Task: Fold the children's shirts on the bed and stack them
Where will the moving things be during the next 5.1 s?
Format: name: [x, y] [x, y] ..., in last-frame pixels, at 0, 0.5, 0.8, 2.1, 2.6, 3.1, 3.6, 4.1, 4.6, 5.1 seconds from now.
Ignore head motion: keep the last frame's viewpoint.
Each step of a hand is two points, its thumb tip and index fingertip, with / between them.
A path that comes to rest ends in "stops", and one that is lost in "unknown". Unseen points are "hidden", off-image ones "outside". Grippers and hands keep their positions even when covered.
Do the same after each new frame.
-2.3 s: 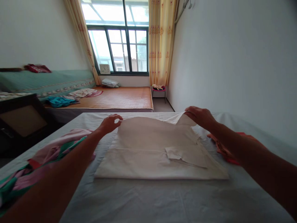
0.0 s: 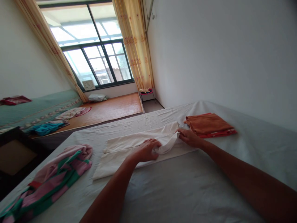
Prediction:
white shirt with black and yellow print: [144, 151] [144, 150] [143, 151] [145, 149] [146, 150] [147, 150] [161, 145] [158, 147] [155, 146] [159, 146]
left hand: [156, 156]/[162, 148] [153, 136]/[153, 140] [155, 139]/[157, 132] [99, 148]/[103, 144] [102, 154]/[103, 154] unknown
right hand: [177, 135]/[177, 137] [176, 128]/[177, 130] [172, 134]/[169, 129] [172, 141]/[169, 134] [169, 145]/[163, 140] [172, 148]/[167, 143] [177, 140]/[173, 138] [173, 143]/[169, 143] [172, 146]/[168, 146] [175, 137]/[171, 136]

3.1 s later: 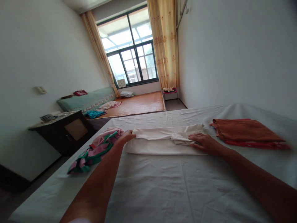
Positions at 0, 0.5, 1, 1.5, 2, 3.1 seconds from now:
white shirt with black and yellow print: [166, 141] [184, 140] [182, 141] [178, 139] [185, 139] [191, 134]
right hand: [192, 144]/[187, 139] [198, 138]/[194, 136] [194, 140]/[189, 139] [192, 143]/[188, 142] [196, 134]/[191, 133] [198, 136]/[198, 137]

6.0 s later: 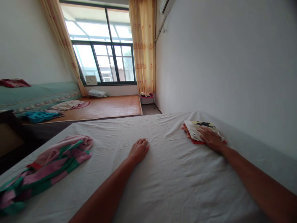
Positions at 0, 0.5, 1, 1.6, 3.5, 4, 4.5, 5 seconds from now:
pink and green striped shirt: [49, 173] [49, 173] [53, 173] [124, 164] [150, 166] [150, 164] [141, 134] [144, 139]
left hand: [148, 146]/[148, 143] [122, 151]/[124, 149] [87, 137]/[86, 138] [118, 142]/[121, 139] unknown
right hand: [202, 136]/[198, 130] [169, 147]/[162, 144] [159, 153]/[154, 153] [155, 140]/[154, 135] [162, 137]/[163, 139] [154, 137]/[155, 136] [153, 120]/[153, 118] [173, 138]/[166, 137]

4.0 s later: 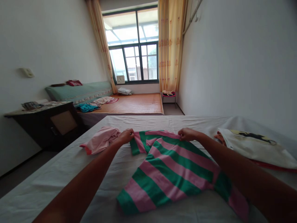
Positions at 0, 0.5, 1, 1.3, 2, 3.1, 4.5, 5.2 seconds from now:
pink and green striped shirt: [174, 168] [166, 134] [169, 140] [180, 156] [171, 161] [170, 141] [169, 137] [168, 137]
left hand: [134, 135]/[134, 135] [139, 109]/[139, 105] [153, 161]/[158, 160] [145, 170]/[146, 169] [153, 139]/[153, 137] [136, 150]/[143, 149] [141, 138]/[143, 134] [152, 144]/[157, 144]
right hand: [180, 140]/[181, 139] [180, 120]/[180, 119] [205, 146]/[195, 142] [233, 180]/[229, 181] [170, 127]/[171, 123] [204, 155]/[197, 152] [205, 152]/[202, 149] [190, 132]/[185, 132]

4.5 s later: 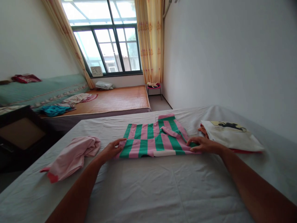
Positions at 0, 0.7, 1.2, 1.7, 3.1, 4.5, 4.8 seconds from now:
left hand: [125, 147]/[127, 140] [138, 152]/[143, 150] [149, 147]/[153, 146] [162, 147]/[167, 145] [142, 140]/[145, 136] [131, 128]/[130, 124] [132, 126]/[133, 123]
right hand: [192, 151]/[189, 147] [176, 132]/[172, 131] [186, 133]/[187, 136] [187, 131]/[184, 129] [172, 148]/[169, 146] [172, 113]/[172, 111] [167, 112]/[169, 112]

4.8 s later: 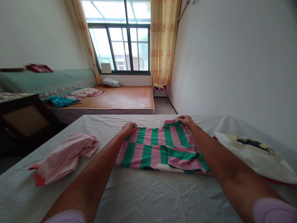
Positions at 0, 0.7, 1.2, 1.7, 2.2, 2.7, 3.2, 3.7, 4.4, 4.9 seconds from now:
pink and green striped shirt: [160, 149] [161, 155] [164, 154] [161, 154] [153, 154] [160, 154] [158, 155] [174, 155] [187, 154] [180, 154]
left hand: [135, 128]/[137, 125] [124, 152]/[131, 152] [166, 146]/[169, 141] [172, 152]/[174, 144] [179, 159]/[179, 148] [160, 146]/[157, 139] [126, 147]/[123, 140] [149, 138]/[148, 137] [176, 147]/[178, 144] [169, 162]/[177, 154]
right hand: [176, 117]/[177, 118] [192, 147]/[189, 143] [195, 146]/[191, 140] [197, 143]/[193, 136] [181, 154]/[181, 143] [187, 151]/[186, 142] [188, 151]/[186, 142] [207, 142]/[203, 135] [195, 147]/[195, 137] [188, 150]/[185, 142]

